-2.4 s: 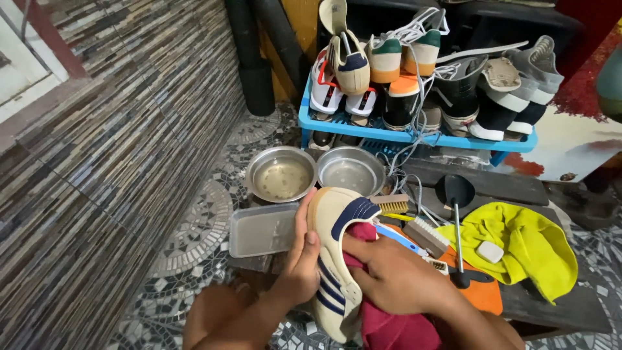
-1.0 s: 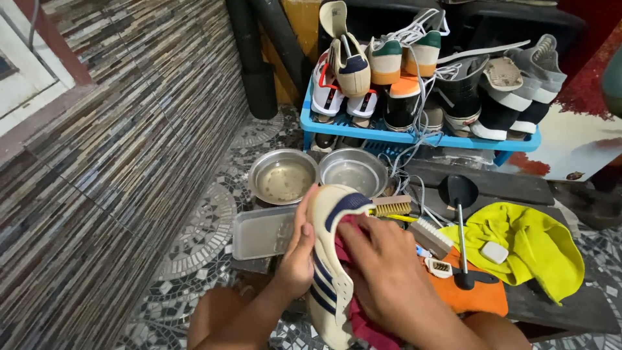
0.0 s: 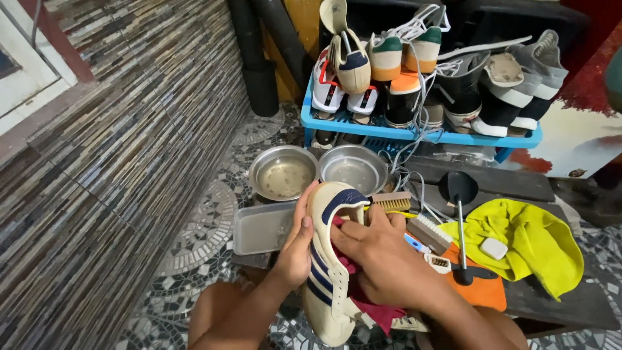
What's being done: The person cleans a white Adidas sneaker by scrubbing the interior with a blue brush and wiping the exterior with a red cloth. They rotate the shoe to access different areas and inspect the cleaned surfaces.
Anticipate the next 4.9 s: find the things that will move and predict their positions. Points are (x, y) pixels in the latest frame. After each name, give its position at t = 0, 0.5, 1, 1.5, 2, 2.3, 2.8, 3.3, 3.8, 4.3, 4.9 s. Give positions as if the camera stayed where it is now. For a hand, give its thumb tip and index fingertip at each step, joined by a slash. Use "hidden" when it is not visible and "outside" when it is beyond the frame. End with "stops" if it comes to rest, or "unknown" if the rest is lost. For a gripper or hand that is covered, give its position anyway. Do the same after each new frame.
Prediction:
red cloth: (360, 284) (351, 254) (354, 246) (356, 245) (364, 246) (354, 246) (359, 232) (349, 227) (361, 238) (361, 245) (352, 235)
left hand: (307, 215)/(314, 184) (311, 213)/(325, 186) (312, 218)/(317, 184) (313, 219)/(319, 187) (315, 221)/(314, 186) (313, 214)/(319, 185) (315, 217)/(326, 188) (303, 219)/(304, 182) (315, 224)/(310, 188) (315, 217)/(320, 185) (309, 223)/(308, 184)
right hand: (363, 262)/(326, 234) (352, 282)/(348, 254) (358, 222)/(361, 216) (352, 247)/(356, 215) (356, 248)/(352, 229) (361, 259)/(338, 218) (359, 259)/(344, 221) (348, 237)/(358, 200) (350, 247)/(346, 211) (380, 255)/(349, 222) (332, 251)/(339, 216)

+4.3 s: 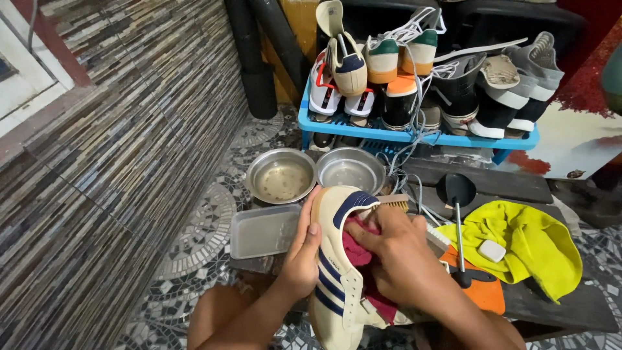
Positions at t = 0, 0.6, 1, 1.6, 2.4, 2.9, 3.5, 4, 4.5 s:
cream Adidas sneaker with navy stripes: (337, 266) (330, 266) (321, 263) (338, 266) (331, 259) (323, 267) (318, 278) (324, 274) (321, 271)
red cloth: (359, 249) (348, 240) (341, 233) (353, 224) (344, 228) (349, 262) (342, 272) (345, 243) (341, 291)
left hand: (313, 221)/(317, 189) (306, 227)/(305, 188) (301, 213)/(307, 182) (313, 225)/(310, 190) (300, 214)/(303, 181) (310, 213)/(322, 184) (315, 215)/(332, 193) (314, 215)/(328, 192) (308, 210)/(320, 185)
right hand: (377, 259)/(347, 225) (329, 255)/(337, 220) (346, 274)/(327, 229) (351, 231)/(358, 223) (345, 243)/(352, 222) (350, 272)/(335, 227) (329, 293)/(337, 253) (349, 247)/(341, 234) (333, 300)/(338, 280)

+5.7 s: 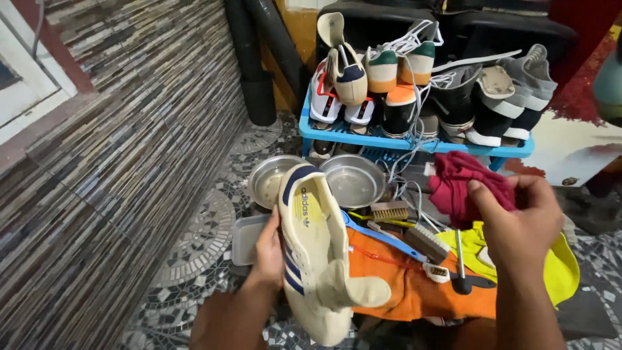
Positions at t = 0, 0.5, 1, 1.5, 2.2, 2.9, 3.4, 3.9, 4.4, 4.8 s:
cream Adidas sneaker with navy stripes: (316, 253) (314, 243) (322, 250) (345, 247) (339, 253) (335, 248) (323, 248) (327, 241) (326, 239) (310, 232)
red cloth: (466, 189) (439, 230) (449, 231) stops
left hand: (277, 210)/(311, 199) (240, 232)/(269, 192) (330, 316)/(281, 247) (288, 234)/(317, 203) (312, 220)/(361, 223) (307, 224)/(349, 220) (299, 221)/(345, 221) (296, 217)/(340, 208) (295, 220)/(329, 209) (282, 224)/(308, 202)
right hand: (476, 185)/(500, 187) (421, 224)/(444, 210) (374, 242)/(352, 209) (373, 244)/(362, 210) (368, 237)/(349, 215) (361, 250)/(354, 199) (357, 237)/(352, 199) (365, 228)/(352, 212) (365, 230)/(355, 218) (365, 237)/(361, 227)

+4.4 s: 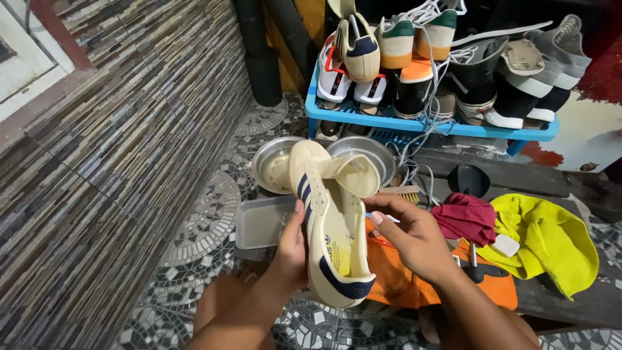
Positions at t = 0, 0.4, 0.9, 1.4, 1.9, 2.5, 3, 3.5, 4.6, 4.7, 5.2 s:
cream Adidas sneaker with navy stripes: (332, 224) (316, 216) (316, 222) (304, 206) (278, 200) (308, 201) (342, 231) (341, 242) (271, 212) (266, 214) (261, 225)
left hand: (301, 204)/(336, 193) (287, 208)/(314, 185) (282, 198)/(339, 192) (273, 205)/(314, 174) (252, 221)/(289, 167) (296, 217)/(300, 186) (318, 217)/(354, 210) (308, 207)/(363, 217) (243, 250)/(260, 162) (243, 245)/(257, 158) (255, 233)/(258, 160)
right hand: (374, 216)/(364, 203) (374, 223)/(370, 213) (369, 232)/(371, 220) (369, 232)/(368, 214) (353, 246)/(349, 226) (358, 247)/(376, 206) (394, 245)/(405, 232) (349, 249)/(377, 192) (365, 219)/(331, 215) (370, 213)/(333, 210) (360, 236)/(340, 209)

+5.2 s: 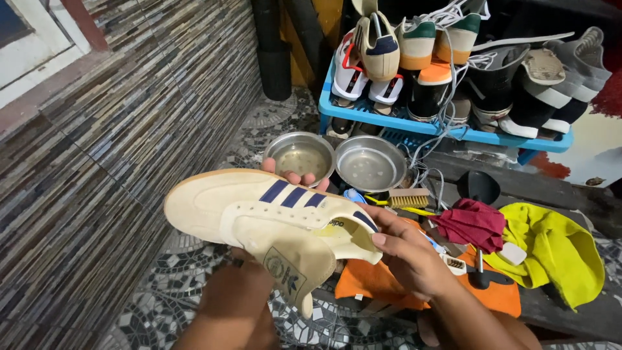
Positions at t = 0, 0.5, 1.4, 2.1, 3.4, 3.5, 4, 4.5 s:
cream Adidas sneaker with navy stripes: (276, 218) (302, 189) (330, 185) (347, 227) (344, 235) stops
left hand: (273, 225)/(280, 153) (278, 200)/(301, 159) (274, 219)/(308, 177) (335, 259)/(356, 228) (347, 254)/(365, 212) (351, 258)/(364, 208) (348, 246)/(359, 214) (331, 225)/(361, 228)
right hand: (373, 236)/(352, 208) (365, 233)/(377, 235) (410, 197)/(396, 194) (419, 189)/(422, 174) (386, 223)/(380, 177) (398, 209)/(392, 170) (398, 203)/(391, 166) (402, 190)/(388, 178)

